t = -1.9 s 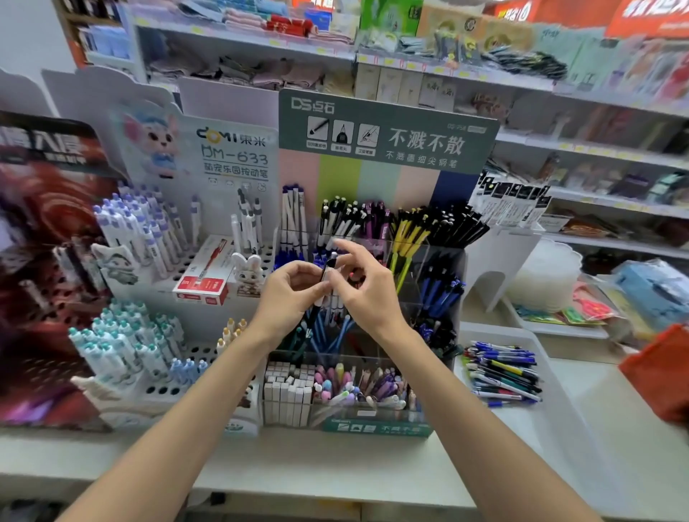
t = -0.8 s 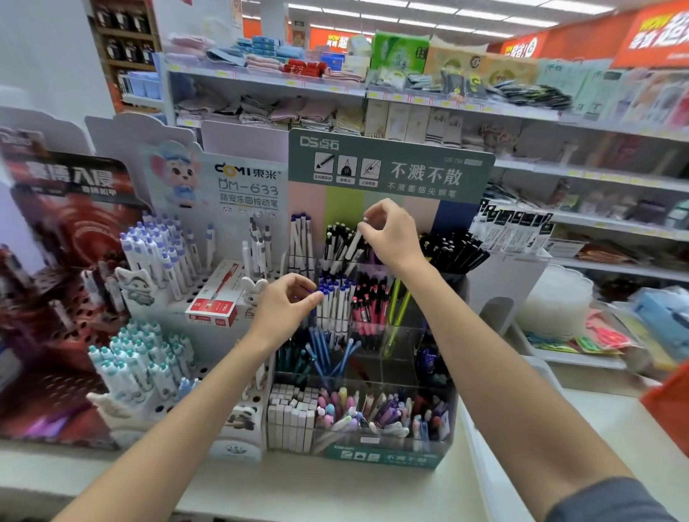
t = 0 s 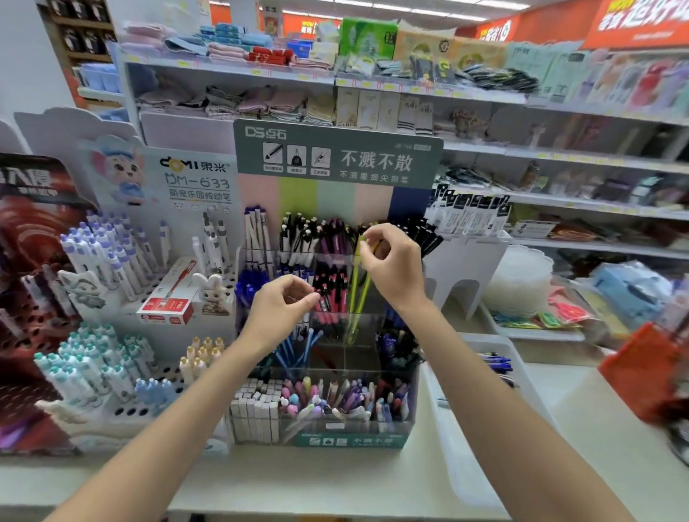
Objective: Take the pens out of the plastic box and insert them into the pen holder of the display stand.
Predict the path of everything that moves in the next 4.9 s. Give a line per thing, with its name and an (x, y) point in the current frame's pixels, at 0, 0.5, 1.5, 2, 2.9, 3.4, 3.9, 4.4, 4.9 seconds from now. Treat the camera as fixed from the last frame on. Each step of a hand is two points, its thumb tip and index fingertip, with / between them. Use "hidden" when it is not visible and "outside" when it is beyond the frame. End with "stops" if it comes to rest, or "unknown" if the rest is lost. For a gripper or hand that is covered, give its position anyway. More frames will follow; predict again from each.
bunch of assorted pens: (477, 361) (477, 361) (487, 369) (486, 359) (490, 341) (367, 309) (316, 264) (321, 260) (304, 255)
yellow and black pen: hidden hidden hidden hidden (511, 326) (433, 275) (380, 231) (372, 244) hidden
yellow and black pen: hidden hidden hidden hidden (489, 346) (366, 316) (312, 273) (317, 271) (299, 266)
left hand: (316, 295)/(312, 298) (487, 375)/(481, 376) (491, 390)/(478, 369) (490, 371)/(484, 367) (511, 350)/(504, 354) (385, 310)/(381, 325) (339, 277)/(333, 283) (339, 274)/(343, 275) (322, 267)/(329, 263)
right hand: (367, 245)/(366, 243) (546, 404)/(540, 403) (530, 415)/(525, 393) (531, 415)/(525, 395) (510, 334)/(510, 308) (437, 268)/(449, 244) (382, 225)/(392, 205) (376, 232)/(380, 230) (320, 237)/(321, 223)

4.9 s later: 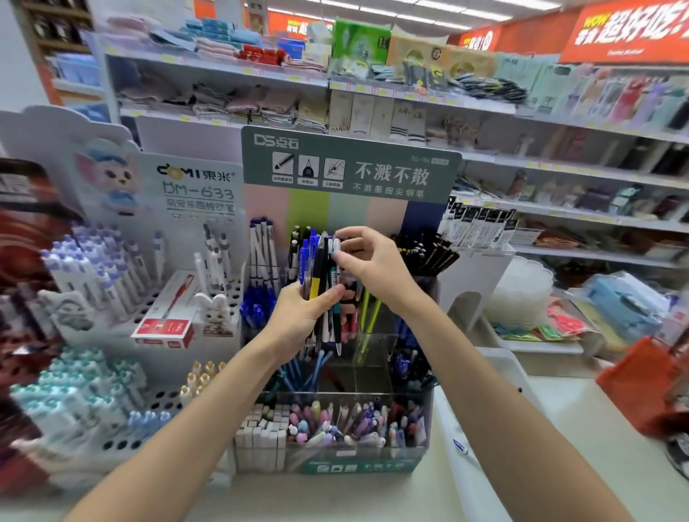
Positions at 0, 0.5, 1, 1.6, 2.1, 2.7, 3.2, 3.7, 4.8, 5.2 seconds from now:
bunch of assorted pens: (319, 273) (247, 250) (242, 223) (212, 239) (247, 259) (212, 319) (195, 350) (247, 323) (230, 257) (296, 253)
white pen with blue trim: (336, 262) (301, 228) (283, 244) (273, 226) hidden hidden hidden hidden hidden hidden
teal and black pen: hidden (260, 252) (262, 227) (233, 242) (268, 269) (272, 320) (261, 350) hidden hidden hidden
white pen with blue trim: hidden hidden hidden (222, 230) (260, 261) (228, 321) (213, 353) (260, 331) (271, 248) hidden
black pen: hidden hidden hidden hidden hidden hidden hidden hidden (244, 252) (335, 258)
yellow and black pen: (314, 285) (241, 260) (240, 230) (209, 249) (243, 270) (212, 335) (191, 365) (241, 337) (230, 270) (293, 266)
left hand: (339, 287)/(345, 283) (267, 265)/(267, 269) (271, 232)/(271, 233) (242, 250)/(246, 252) (276, 270)/(277, 275) (240, 336)/(243, 333) (222, 367)/(226, 363) (268, 343)/(272, 339) (254, 266)/(259, 277) (313, 262)/(325, 269)
right hand: (336, 255)/(337, 239) (328, 204)/(329, 192) (286, 262)/(287, 224) (273, 237)/(272, 189) (268, 262)/(269, 245) (285, 292)/(293, 275) (261, 349)/(262, 324) (278, 304)/(275, 279) (276, 222)/(274, 208) (351, 229)/(353, 211)

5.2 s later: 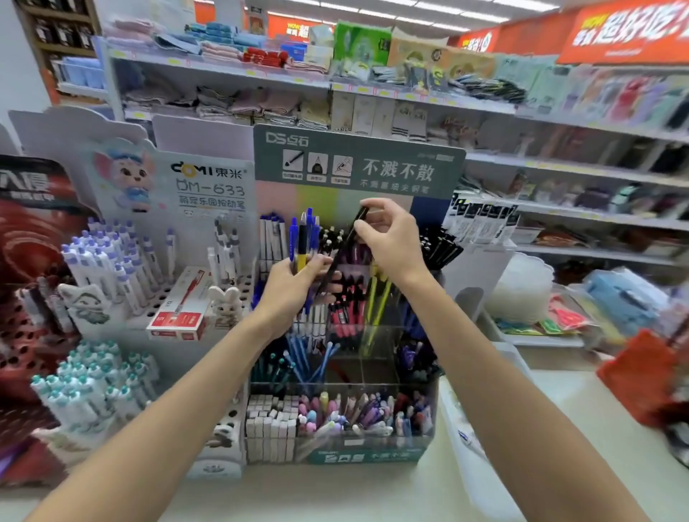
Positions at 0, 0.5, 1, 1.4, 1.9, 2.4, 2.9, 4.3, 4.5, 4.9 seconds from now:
bunch of assorted pens: (305, 246) (388, 261) (392, 269) (380, 278) (292, 267) (222, 259) (224, 265) (223, 281) (226, 279) (279, 248)
black pen: (342, 251) (469, 222) hidden hidden hidden hidden hidden hidden hidden hidden
translucent blue pen: hidden hidden (408, 260) (397, 264) (335, 282) (299, 269) (283, 296) hidden hidden hidden
translucent blue pen: hidden hidden hidden hidden (304, 257) (235, 248) (240, 249) (269, 300) hidden hidden
yellow and black pen: (301, 259) (384, 268) (390, 280) (379, 287) (291, 281) (220, 274) (223, 279) (229, 290) (235, 289) (300, 257)
translucent blue pen: hidden (378, 254) (382, 263) (371, 272) (286, 262) (211, 255) (214, 257) (216, 273) (218, 271) (278, 239)
left hand: (321, 255)/(333, 262) (405, 264)/(414, 268) (408, 279)/(417, 277) (399, 279)/(408, 278) (307, 278)/(314, 293) (238, 267)/(248, 273) (240, 270)/(257, 279) (241, 288)/(262, 289) (247, 285)/(264, 289) (307, 247)/(319, 253)
right hand: (357, 223)/(359, 206) (489, 202)/(495, 183) (450, 236)/(448, 215) (406, 257)/(398, 238) (350, 281)/(363, 283) (297, 279)/(289, 217) (285, 280)/(283, 279) (273, 291)/(276, 293) (280, 277)/(273, 274) (324, 286)/(328, 271)

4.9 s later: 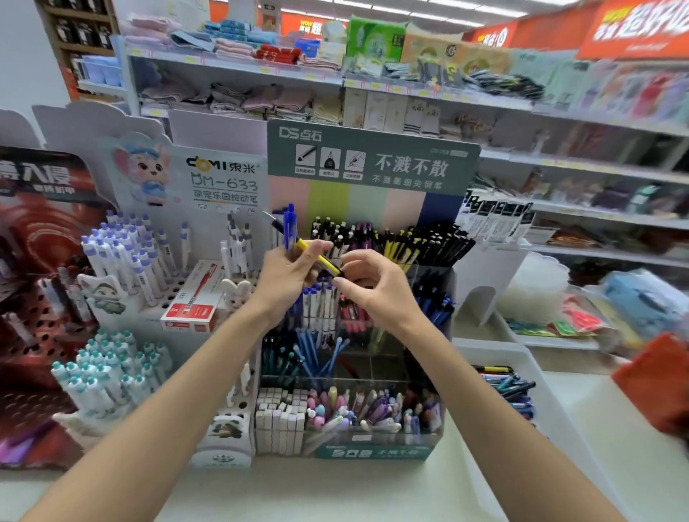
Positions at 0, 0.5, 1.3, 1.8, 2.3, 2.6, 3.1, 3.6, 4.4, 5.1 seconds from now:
yellow and black pen: (311, 252) (436, 219) (396, 247) hidden hidden hidden hidden hidden hidden hidden
translucent blue pen: (290, 234) (357, 251) (365, 261) (360, 267) (305, 261) (296, 291) hidden hidden hidden hidden
bunch of assorted pens: hidden hidden hidden hidden hidden hidden hidden (489, 408) (489, 408) (500, 425)
left hand: (318, 242)/(330, 248) (359, 271)/(358, 273) (365, 268)/(366, 264) (362, 277)/(360, 270) (258, 290)/(261, 292) (255, 295)/(258, 298) (323, 305)/(324, 310) (509, 382)/(507, 387) (514, 468)/(498, 405) (514, 450)/(503, 407)
right hand: (335, 281)/(339, 266) (457, 215)/(450, 202) (402, 226)/(398, 224) (360, 250)/(352, 228) (308, 252)/(310, 239) (303, 274)/(295, 271) (384, 290)/(377, 282) (562, 403)/(552, 395) (567, 443)/(560, 414) (569, 445)/(561, 416)

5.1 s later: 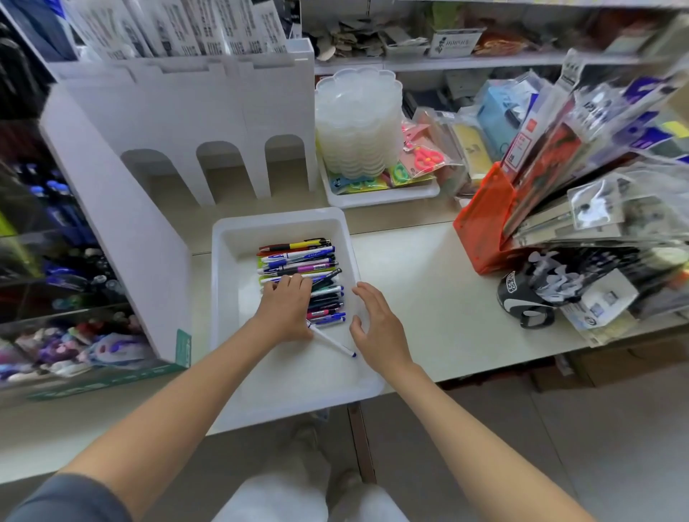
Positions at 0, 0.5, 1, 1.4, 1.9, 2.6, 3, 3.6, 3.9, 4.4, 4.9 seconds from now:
bunch of assorted pens: (320, 299) (304, 297) (303, 293) (297, 281) (279, 260) (27, 259) outside outside outside outside outside
white pen with blue trim: (332, 340) (310, 325) (312, 313) (306, 295) (282, 256) outside outside outside hidden hidden hidden
translucent blue pen: hidden hidden hidden hidden hidden (8, 272) outside outside outside outside outside
left hand: (312, 329)/(309, 285) (300, 325)/(285, 301) (297, 317)/(287, 300) (290, 304)/(288, 289) (290, 273)/(284, 265) (27, 284)/(15, 287) outside outside outside outside outside
right hand: (355, 318)/(354, 289) (351, 319)/(352, 290) (349, 319)/(352, 289) (359, 317)/(362, 289) (322, 266)/(324, 238) (32, 157)/(46, 89) outside outside outside outside outside

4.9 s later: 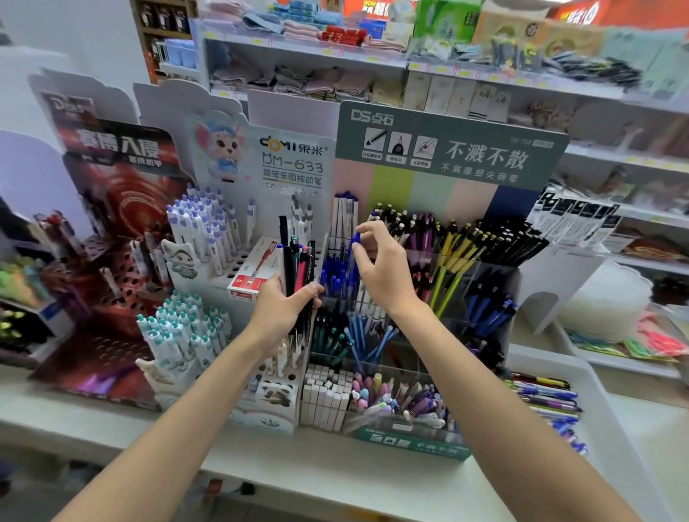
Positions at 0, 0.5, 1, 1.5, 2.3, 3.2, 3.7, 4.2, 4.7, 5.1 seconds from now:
bunch of assorted pens: (296, 271) (292, 276) (300, 269) (413, 254) (454, 262) (441, 255) (385, 259) (290, 305) (283, 309) (298, 300)
black pen: (310, 264) (310, 269) (314, 269) (508, 231) (553, 217) hidden hidden hidden hidden hidden
teal and black pen: hidden hidden hidden hidden (466, 260) (467, 256) (427, 272) (365, 304) (332, 332) (330, 334)
left hand: (315, 283)/(316, 285) (311, 290)/(309, 290) (321, 284)/(319, 282) (427, 264)/(422, 276) (475, 277)/(468, 280) (466, 271)/(459, 269) (404, 267)/(404, 277) (312, 308)/(316, 315) (303, 315)/(309, 322) (316, 306)/(322, 312)
right hand: (356, 245)/(357, 234) (354, 261)/(352, 252) (351, 250)/(349, 235) (539, 207)/(548, 188) (582, 197)/(587, 178) (499, 228)/(491, 218) (451, 248)/(452, 235) (378, 291)/(380, 274) (338, 318)/(333, 307) (329, 326)/(328, 312)

